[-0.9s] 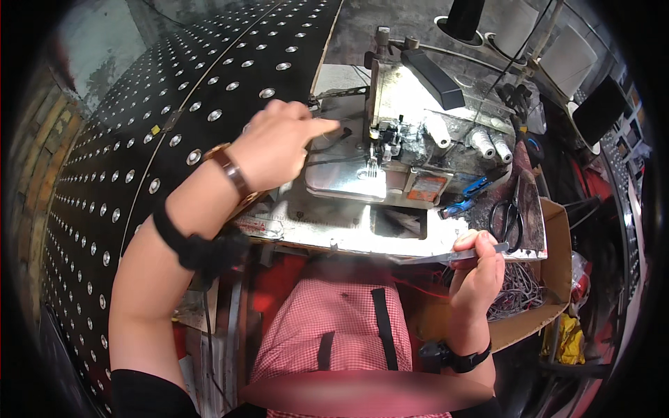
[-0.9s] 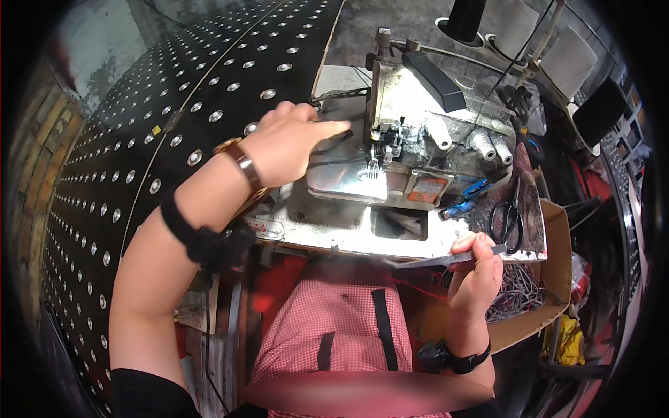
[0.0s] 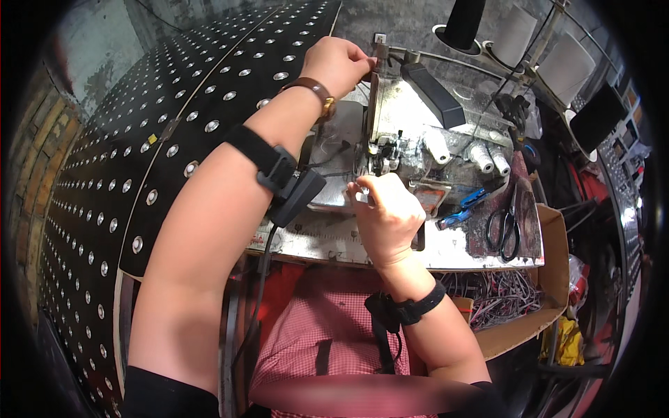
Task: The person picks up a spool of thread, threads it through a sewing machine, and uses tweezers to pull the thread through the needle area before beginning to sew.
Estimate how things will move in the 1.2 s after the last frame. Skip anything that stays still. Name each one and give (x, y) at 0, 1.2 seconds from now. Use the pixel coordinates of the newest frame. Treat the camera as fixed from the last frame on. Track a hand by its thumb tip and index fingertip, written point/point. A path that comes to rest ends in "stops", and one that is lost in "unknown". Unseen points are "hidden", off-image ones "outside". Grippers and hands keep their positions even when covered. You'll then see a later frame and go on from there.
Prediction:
left hand: (362, 65)/(362, 66) (184, 228)/(163, 178)
right hand: (361, 189)/(363, 190) (585, 157)/(566, 162)

